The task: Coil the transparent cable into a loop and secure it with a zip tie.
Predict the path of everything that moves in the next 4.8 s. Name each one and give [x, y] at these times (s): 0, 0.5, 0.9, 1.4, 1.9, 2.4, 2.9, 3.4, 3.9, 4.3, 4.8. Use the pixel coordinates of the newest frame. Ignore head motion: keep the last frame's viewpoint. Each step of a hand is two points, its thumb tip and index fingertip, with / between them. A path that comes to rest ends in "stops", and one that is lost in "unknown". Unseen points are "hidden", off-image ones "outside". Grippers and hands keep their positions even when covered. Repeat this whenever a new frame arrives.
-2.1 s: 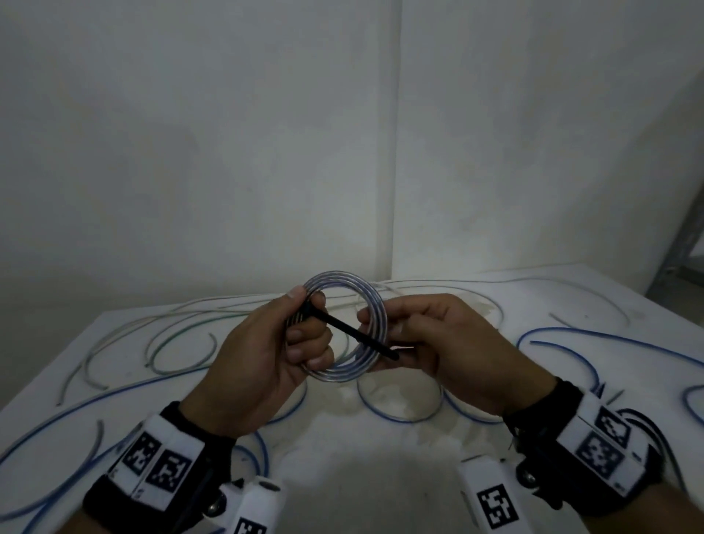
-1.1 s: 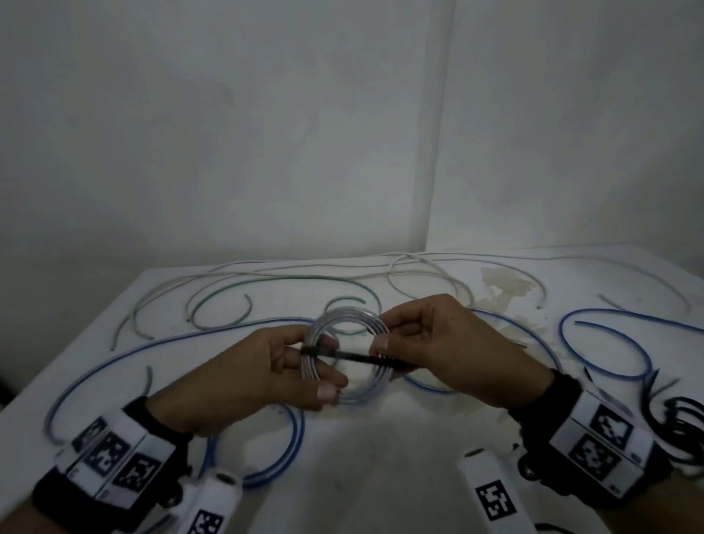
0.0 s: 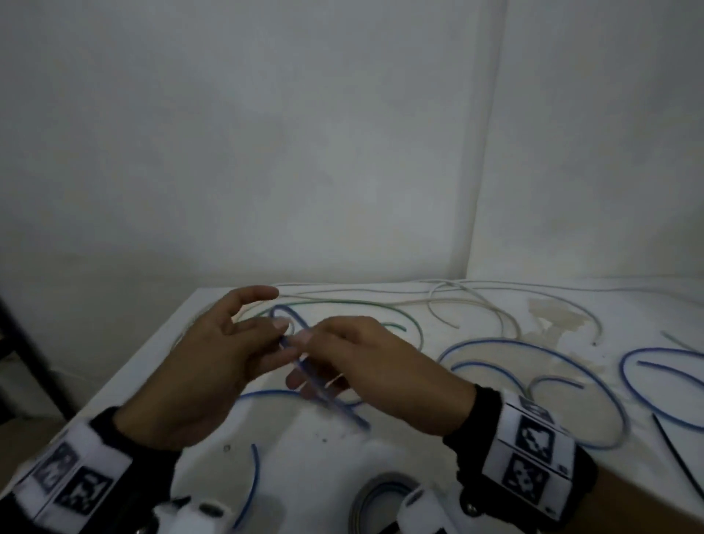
translucent blue cable: [305, 358] [412, 257] [454, 220] [535, 279] [557, 254] [528, 223] [540, 211] [523, 210] [516, 222] [531, 223] [537, 228]
left hand: [282, 320]/[284, 292] [365, 230]/[361, 267] [413, 245]/[424, 266] [501, 247]/[507, 292] [486, 254]/[479, 284] [458, 222]/[478, 241] [463, 224]/[482, 238] [454, 232]/[465, 236] [469, 238]/[483, 241] [476, 232]/[499, 235] [481, 235]/[495, 242]
right hand: [301, 338]/[297, 359] [444, 215]/[447, 214] [483, 220]/[453, 219] [530, 263]/[524, 248] [523, 246]/[521, 255] [529, 224]/[498, 246] [533, 209]/[516, 244] [539, 204]/[510, 227] [529, 214]/[507, 233] [541, 210]/[520, 228] [555, 215]/[538, 228]

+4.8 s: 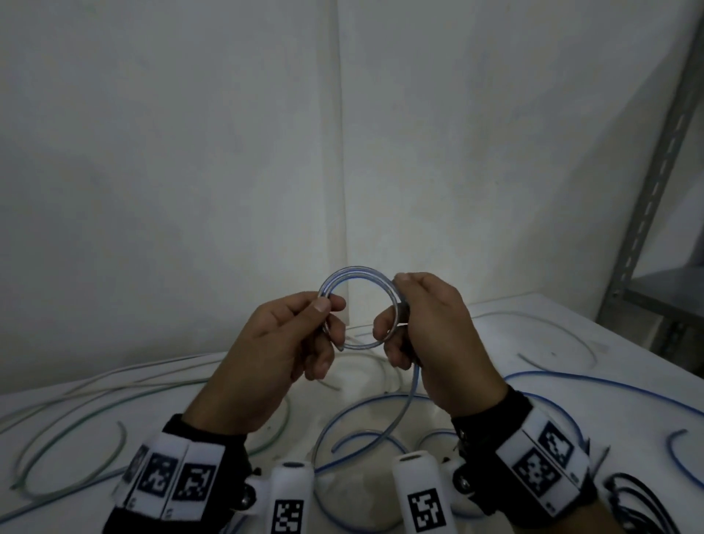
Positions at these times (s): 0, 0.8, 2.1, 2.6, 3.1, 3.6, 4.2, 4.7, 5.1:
translucent blue cable: [361, 308] [339, 282] [342, 296] [338, 316] [338, 270] [332, 290] [335, 298] [339, 308] [336, 314]
left hand: [323, 304]/[343, 308] [311, 289]/[329, 287] [298, 279]/[326, 288] [306, 299]/[323, 296] [301, 276]/[321, 278] [289, 284]/[307, 291] [293, 286]/[313, 306] [299, 282]/[321, 304] [300, 285]/[323, 311]
right hand: [400, 271]/[388, 285] [366, 282]/[347, 287] [356, 306]/[341, 291] [386, 288]/[376, 264] [387, 263]/[345, 266] [366, 292]/[343, 288] [375, 283]/[340, 280] [370, 288]/[334, 269] [369, 291]/[334, 273]

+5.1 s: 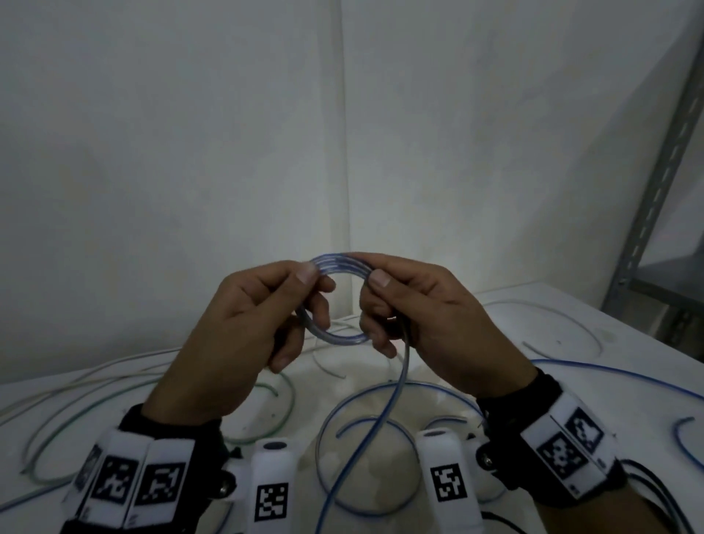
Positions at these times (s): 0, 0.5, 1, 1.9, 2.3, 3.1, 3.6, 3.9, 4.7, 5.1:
translucent blue cable: [341, 299] [344, 293] [353, 300] [352, 284] [358, 284] [356, 282] [345, 272] [342, 257] [351, 304] [343, 278]
left hand: [305, 269]/[329, 296] [301, 264]/[324, 294] [321, 271]/[341, 298] [311, 268]/[337, 293] [319, 275]/[342, 289] [320, 276]/[341, 292] [300, 259]/[323, 278] [293, 255]/[318, 270] [312, 283]/[335, 288] [299, 261]/[315, 274]
right hand: [375, 276]/[339, 258] [377, 269]/[338, 246] [383, 266]/[348, 244] [388, 260]/[351, 230] [392, 252]/[352, 226] [398, 246]/[358, 226] [391, 251]/[354, 250] [402, 243]/[354, 245] [383, 279]/[350, 277] [386, 261]/[346, 262]

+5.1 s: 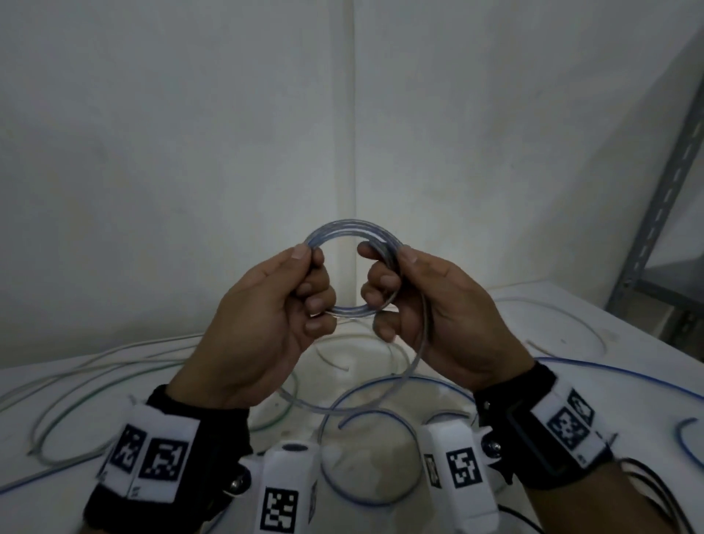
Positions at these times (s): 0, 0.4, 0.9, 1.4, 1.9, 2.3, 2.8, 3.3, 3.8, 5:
translucent blue cable: [352, 269] [349, 273] [353, 261] [359, 264] [354, 262] [354, 267] [351, 244] [352, 258] [354, 244] [367, 321]
left hand: [308, 250]/[324, 264] [311, 255]/[328, 267] [312, 251]/[331, 254] [318, 265]/[337, 252] [308, 254]/[339, 256] [312, 262]/[340, 260] [308, 254]/[326, 245] [311, 259]/[335, 245] [310, 259]/[332, 255] [363, 381]/[361, 349]
right hand: [395, 253]/[355, 253] [386, 256]/[356, 266] [391, 252]/[363, 258] [396, 251]/[368, 252] [389, 261]/[362, 264] [386, 266]/[364, 260] [389, 258]/[362, 245] [392, 262]/[367, 252] [395, 258]/[372, 245] [440, 302]/[390, 335]

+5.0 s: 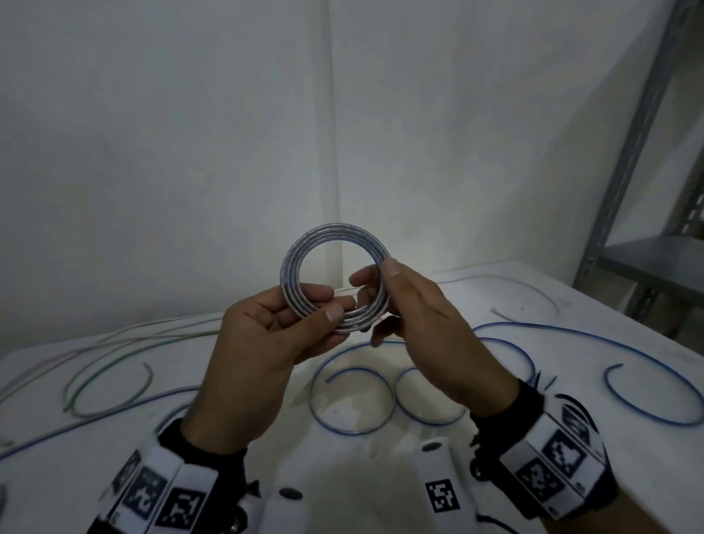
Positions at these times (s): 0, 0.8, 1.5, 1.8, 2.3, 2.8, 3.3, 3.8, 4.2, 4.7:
translucent blue cable: [336, 277] [397, 362] [418, 391] [393, 375] [307, 330] [281, 300] [280, 315] [276, 309] [283, 313] [280, 305]
black zip tie: hidden [541, 459] [505, 426] [473, 346] [372, 252] [263, 295] [268, 303] [258, 303] [275, 305] [272, 303]
left hand: [331, 317]/[331, 298] [392, 305]/[411, 317] [413, 341]/[427, 346] [395, 326]/[397, 335] [308, 283]/[312, 290] [263, 252]/[269, 264] [259, 264]/[277, 255] [269, 258]/[279, 260] [265, 258]/[278, 264] [268, 253]/[285, 255]
right hand: [390, 263]/[355, 290] [424, 324]/[417, 362] [528, 441]/[556, 449] [484, 340]/[477, 327] [389, 226]/[377, 234] [301, 255]/[287, 258] [288, 261]/[282, 257] [288, 254]/[285, 257] [294, 257]/[283, 261] [290, 262]/[278, 256]

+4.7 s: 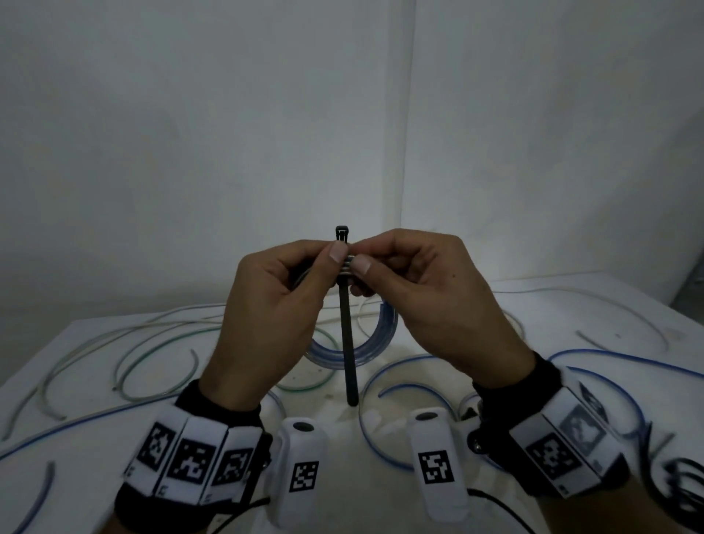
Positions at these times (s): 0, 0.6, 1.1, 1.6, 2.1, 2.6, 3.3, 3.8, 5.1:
translucent blue cable: [348, 314] [332, 305] [346, 299] [315, 301] [324, 310] [326, 306] [316, 303] [354, 336] [327, 314]
black zip tie: [347, 317] [328, 305] [341, 303] [311, 297] [324, 257] [337, 266] [330, 261] [381, 279] [314, 257]
left hand: [339, 249]/[360, 254] [313, 236]/[328, 247] [323, 242]/[337, 245] [293, 236]/[304, 241] [309, 248]/[316, 241] [326, 249]/[325, 225] [317, 250]/[324, 233] [363, 282]/[379, 272] [289, 229]/[313, 239]
right hand: [362, 262]/[348, 253] [344, 272]/[343, 252] [354, 260]/[353, 242] [329, 309]/[310, 292] [341, 271]/[329, 268] [351, 254]/[337, 283] [341, 269]/[345, 239] [380, 240]/[375, 257] [342, 262]/[303, 279]

